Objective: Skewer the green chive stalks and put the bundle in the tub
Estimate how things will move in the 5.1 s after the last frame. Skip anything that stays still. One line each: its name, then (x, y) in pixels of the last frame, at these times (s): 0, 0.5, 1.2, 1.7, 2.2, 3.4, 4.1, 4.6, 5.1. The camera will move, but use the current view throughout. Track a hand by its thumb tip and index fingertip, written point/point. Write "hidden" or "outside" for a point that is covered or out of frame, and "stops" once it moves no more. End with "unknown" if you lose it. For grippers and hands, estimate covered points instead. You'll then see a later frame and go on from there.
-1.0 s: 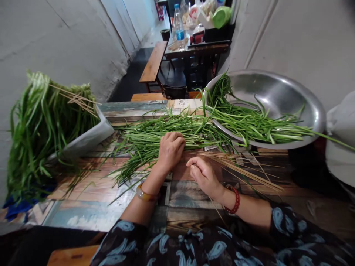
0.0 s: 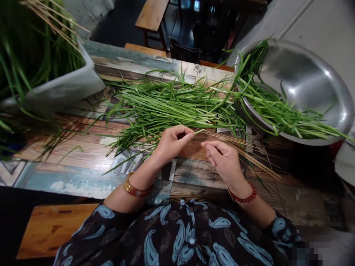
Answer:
thin bamboo skewer: (225, 180) (219, 170) (219, 171) (220, 172) (219, 174) (220, 174) (222, 178) (223, 184) hidden
green chive stalk: (153, 150) (157, 148) (159, 149) (159, 148) (158, 147) (160, 147) (173, 143) (173, 144) hidden
left hand: (195, 135)/(195, 138) (201, 136)/(199, 139) (204, 139)/(202, 141) (202, 140)/(203, 140) (197, 140)/(196, 144) (200, 142)/(201, 143) (172, 118)/(174, 119) (173, 121)/(173, 121) (170, 117)/(171, 121)
right hand: (206, 145)/(200, 144) (206, 146)/(198, 142) (204, 147)/(197, 142) (205, 146)/(197, 142) (203, 146)/(198, 147) (204, 145)/(204, 138) (201, 148)/(200, 146) (200, 148)/(199, 146) unknown

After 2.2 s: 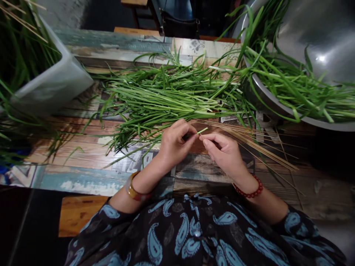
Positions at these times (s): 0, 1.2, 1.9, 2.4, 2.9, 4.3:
thin bamboo skewer: (222, 171) (223, 171) (226, 175) (228, 180) hidden (229, 175)
green chive stalk: (153, 146) (155, 145) (170, 138) (170, 140) hidden (158, 143)
green chive stalk: hidden hidden hidden hidden (124, 125) (152, 134)
left hand: (196, 134)/(196, 138) (199, 136)/(201, 137) (165, 111)/(168, 112) (169, 114)/(170, 114) (163, 111)/(165, 115) (196, 123)/(197, 126)
right hand: (204, 140)/(198, 141) (204, 140)/(204, 131) (202, 142)/(201, 140) (200, 143)/(200, 140) unknown

